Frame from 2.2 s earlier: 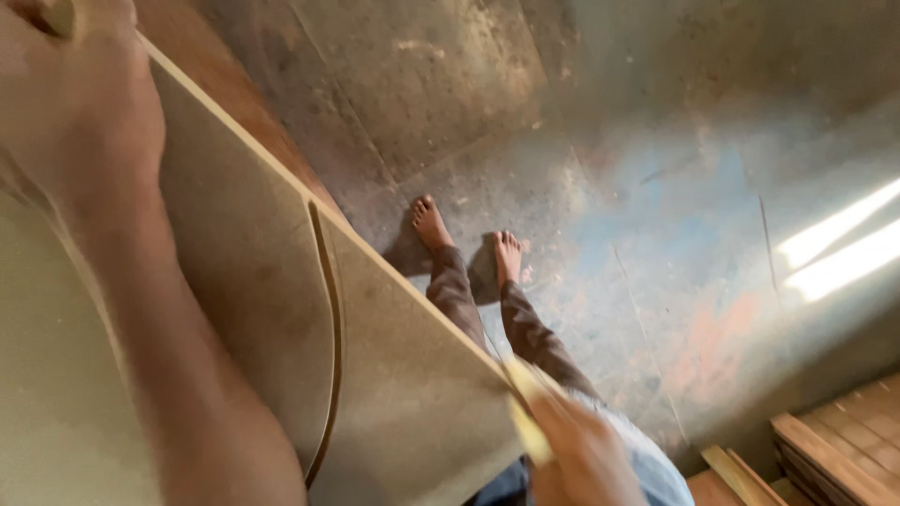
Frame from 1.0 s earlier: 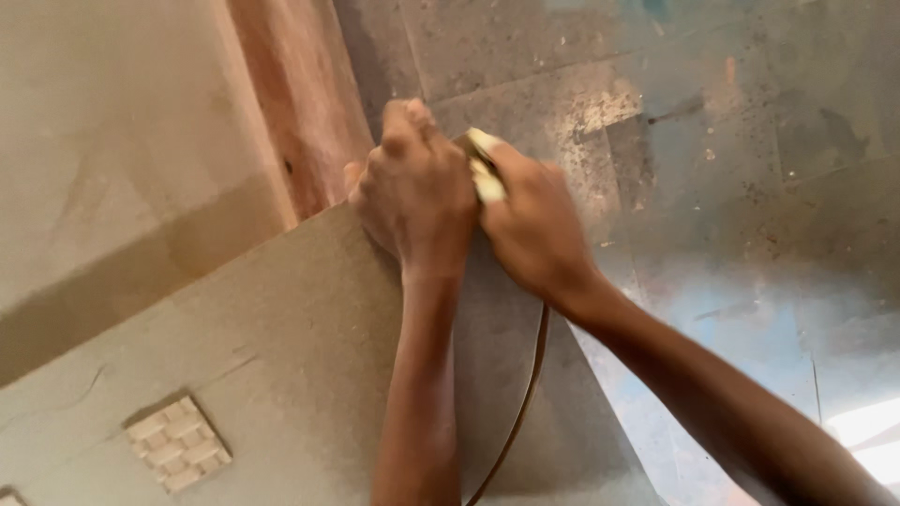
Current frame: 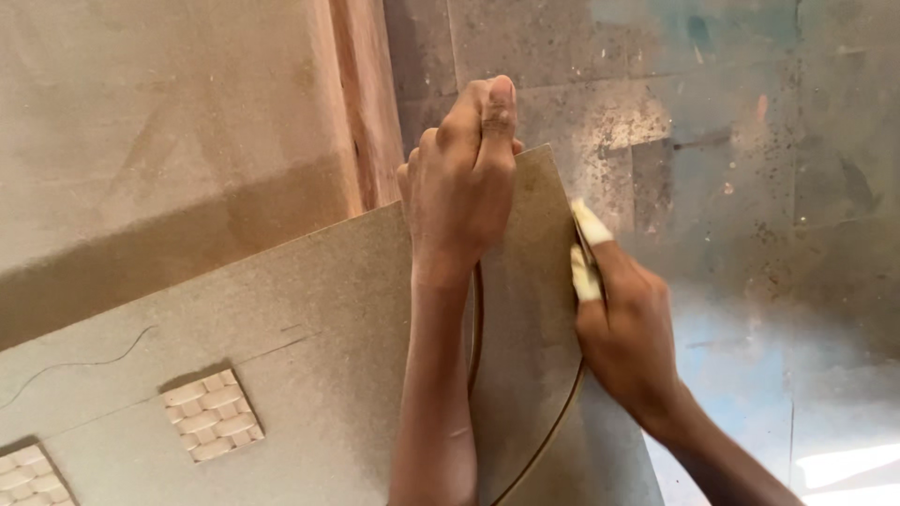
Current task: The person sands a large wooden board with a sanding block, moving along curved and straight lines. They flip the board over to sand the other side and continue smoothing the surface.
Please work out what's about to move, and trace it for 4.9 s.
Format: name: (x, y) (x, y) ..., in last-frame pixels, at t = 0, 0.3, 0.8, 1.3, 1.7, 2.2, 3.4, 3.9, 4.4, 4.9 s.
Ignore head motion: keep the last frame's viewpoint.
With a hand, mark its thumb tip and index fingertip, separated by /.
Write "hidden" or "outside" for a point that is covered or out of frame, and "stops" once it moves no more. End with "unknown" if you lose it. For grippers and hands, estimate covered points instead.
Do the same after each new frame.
large grooved wooden board with woven squares: (316, 387) (314, 381) (324, 392) (300, 381) (302, 387) (275, 399) outside (263, 435) outside outside
dark folded sandpaper pad: (584, 246) (588, 258) (571, 223) (525, 146) (623, 455) outside (463, 119) (536, 176) outside outside
left hand: (489, 82)/(508, 109) (494, 87)/(502, 139) (500, 97)/(500, 147) (503, 93)/(506, 141) (487, 101)/(498, 131) (450, 83)/(437, 105) outside outside outside outside
right hand: (572, 244)/(569, 191) (606, 242)/(571, 230) (557, 216)/(546, 186) (526, 180)/(517, 167) (603, 442)/(602, 405) (586, 492)/(590, 444) (463, 132)/(469, 100) (516, 178)/(547, 173) outside outside

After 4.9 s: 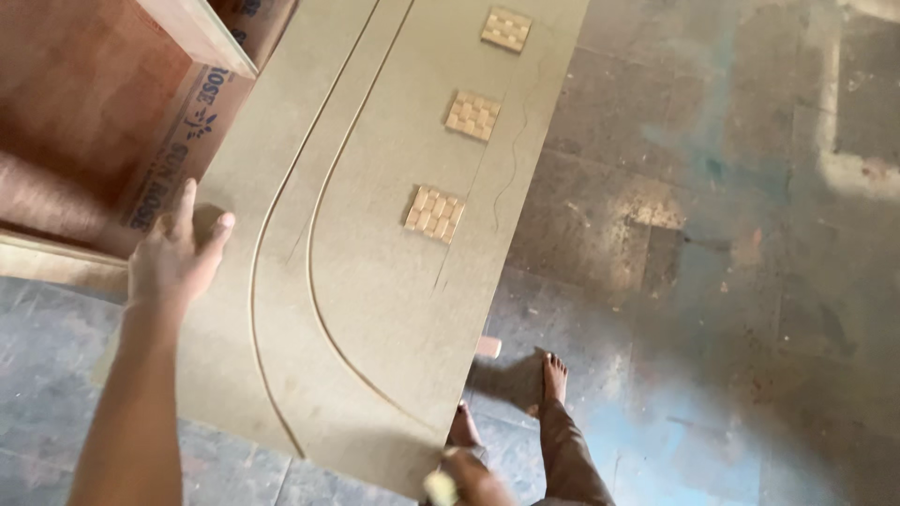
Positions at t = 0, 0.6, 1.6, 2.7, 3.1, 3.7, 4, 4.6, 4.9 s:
large grooved wooden board with woven squares: (387, 197) (393, 182) (446, 135) (487, 171) (482, 161) (475, 155) (473, 149) (470, 123) (470, 115)
dark folded sandpaper pad: (447, 471) (505, 389) (543, 273) (553, 395) (531, 359) (546, 290) (551, 263) (562, 269) (562, 233)
left hand: (234, 210)/(190, 171) (267, 208)/(219, 175) (524, 216)/(520, 175) (539, 224)/(533, 186) (545, 228)/(545, 190) (547, 222)/(549, 183) (549, 217)/(548, 178) (546, 194)/(532, 161) (548, 189)/(532, 156)
right hand: (499, 442)/(495, 417) (500, 395)/(491, 374) (544, 302)/(543, 277) (546, 372)/(548, 362) (535, 374)/(540, 340) (547, 325)/(543, 313) (549, 306)/(547, 291) (564, 264)/(557, 251) (564, 237)/(561, 219)

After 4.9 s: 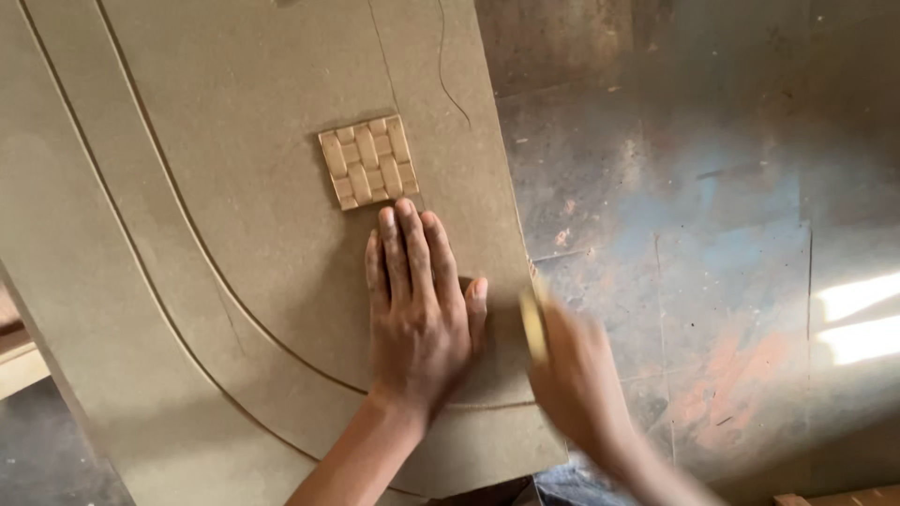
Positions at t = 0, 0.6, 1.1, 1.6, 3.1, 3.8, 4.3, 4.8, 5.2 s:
large grooved wooden board with woven squares: (267, 225) (277, 264) (276, 324) (189, 406) (177, 273) (159, 209) (117, 162) (125, 221) (135, 184)
dark folded sandpaper pad: (539, 302) (548, 346) (634, 501) (522, 463) (493, 175) (498, 37) (497, 49) (490, 92) outside
left hand: (487, 285)/(432, 222) (487, 283)/(427, 219) (481, 313)/(421, 240) (441, 298)/(370, 241) (459, 269)/(410, 215) (398, 88)/outside (401, 84)/outside (391, 29)/outside (402, 20)/outside
right hand: (546, 314)/(527, 269) (550, 363)/(539, 332) outside/(630, 498) (531, 486)/(527, 445) (515, 227)/(499, 220) (507, 114)/(505, 105) (511, 91)/(509, 88) (487, 83)/(477, 92) outside

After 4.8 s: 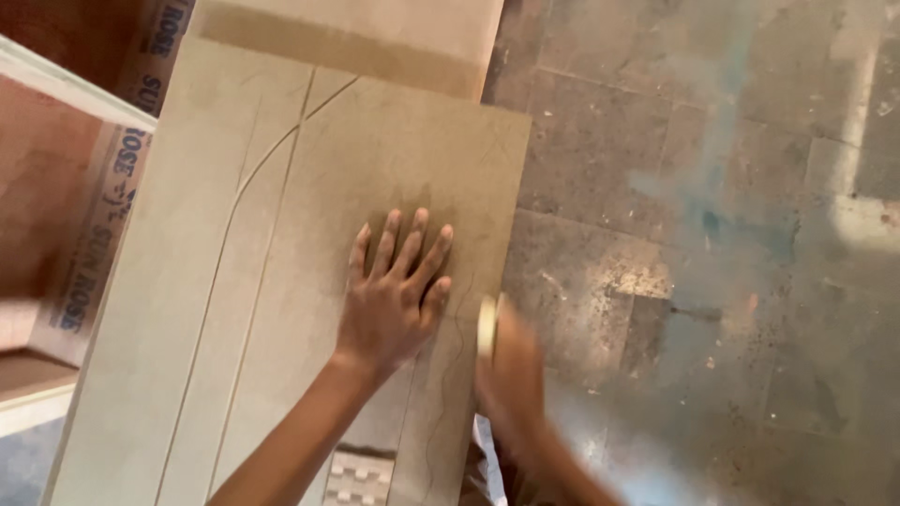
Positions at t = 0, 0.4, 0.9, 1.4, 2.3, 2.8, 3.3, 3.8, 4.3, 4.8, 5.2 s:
large grooved wooden board with woven squares: (288, 323) (305, 312) (313, 280) (322, 272) (321, 261) (333, 295) (350, 287) (365, 277) (353, 288) (321, 339) (286, 374)
dark folded sandpaper pad: (496, 320) (518, 257) (511, 271) (538, 190) (544, 154) (553, 170) (553, 166) (548, 204) (558, 137) (522, 294) (478, 490)
left hand: (452, 287)/(452, 236) (458, 287)/(459, 236) (460, 281)/(458, 232) (462, 283)/(460, 234) (461, 284)/(460, 233) (467, 293)/(468, 244) (471, 293)/(470, 244) (471, 289)/(468, 239) (469, 286)/(467, 235) (464, 276)/(461, 225) (461, 269)/(457, 220)
right hand: (496, 317)/(490, 315) (513, 264)/(506, 259) (510, 229)/(510, 221) (537, 196)/(538, 173) (541, 167)/(534, 164) (561, 185)/(548, 165) (544, 202)/(545, 172) (551, 184)/(555, 156) (558, 155)/(543, 156) (517, 313)/(505, 313) outside/(473, 481)

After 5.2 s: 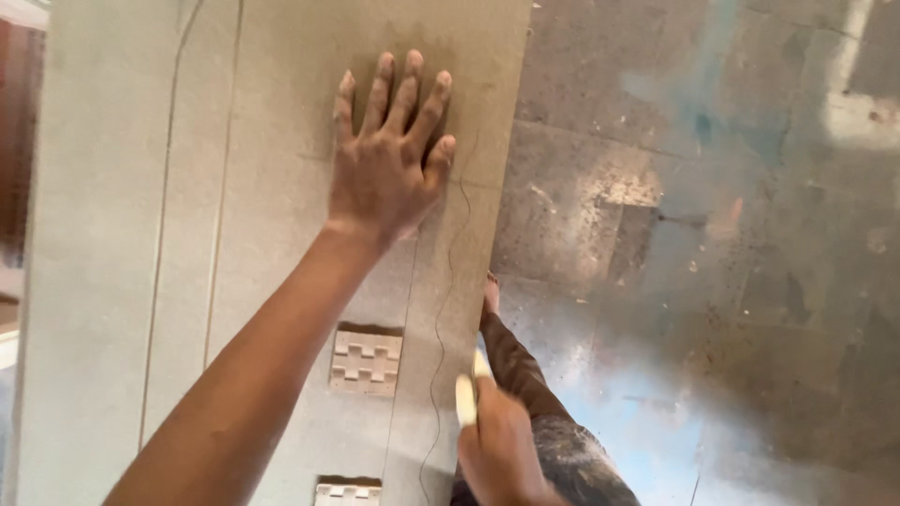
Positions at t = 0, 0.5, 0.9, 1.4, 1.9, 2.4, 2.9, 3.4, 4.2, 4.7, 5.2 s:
large grooved wooden board with woven squares: (253, 260) (244, 352) (234, 339) (245, 317) (292, 339) (229, 355) (239, 337) (222, 313) (234, 298) (232, 273) (271, 198)
dark folded sandpaper pad: (475, 387) (469, 484) (456, 435) (464, 402) (471, 429) outside outside outside (419, 505) (483, 259) (520, 90)
left hand: (454, 139)/(448, 77) (431, 139)/(421, 98) (401, 362)/(381, 293) outside/(387, 438) (386, 409)/(385, 355) (391, 389)/(391, 337) (370, 380)/(369, 322) (374, 368)/(371, 310) (387, 372)/(382, 309) (387, 371)/(380, 307) (383, 382)/(375, 323)
right hand: (482, 409)/(469, 379) (472, 465)/(475, 415) (450, 423)/(452, 381) (454, 453)/(469, 390) (451, 471)/(495, 405) outside outside outside (410, 505)/(453, 453) (463, 259)/(495, 232) (499, 120)/(537, 86)

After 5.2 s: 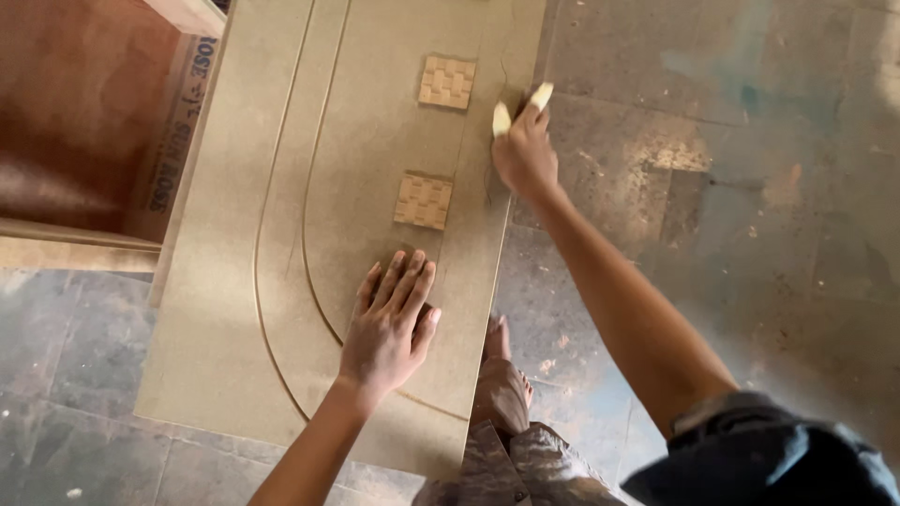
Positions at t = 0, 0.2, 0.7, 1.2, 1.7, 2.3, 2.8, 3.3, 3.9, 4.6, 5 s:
large grooved wooden board with woven squares: (345, 197) (350, 202) (297, 184) (301, 199) (322, 155) (306, 210) (348, 291) (262, 288) (220, 264) (274, 212) (288, 200)
dark folded sandpaper pad: (520, 110) (504, 172) (488, 71) (490, 166) (506, 164) outside outside (633, 155) (534, 326) (535, 145) (523, 108)
left hand: (423, 327)/(417, 283) (422, 337)/(414, 294) (428, 315)/(408, 276) (443, 98)/(423, 57) (455, 66)/(438, 21) (454, 73)/(426, 33) (397, 366)/(357, 345) (244, 423)/(221, 391) (412, 170)/(400, 124) (477, 99)/(446, 119) (480, 92)/(446, 118)
right hand: (505, 134)/(534, 105) (484, 206)/(521, 163) (467, 82)/(519, 61) (478, 183)/(510, 156) (501, 186)/(527, 159) outside outside/(560, 16) (633, 149)/(631, 177) (531, 337)/(536, 326) (525, 162)/(526, 166) (523, 154)/(519, 152)

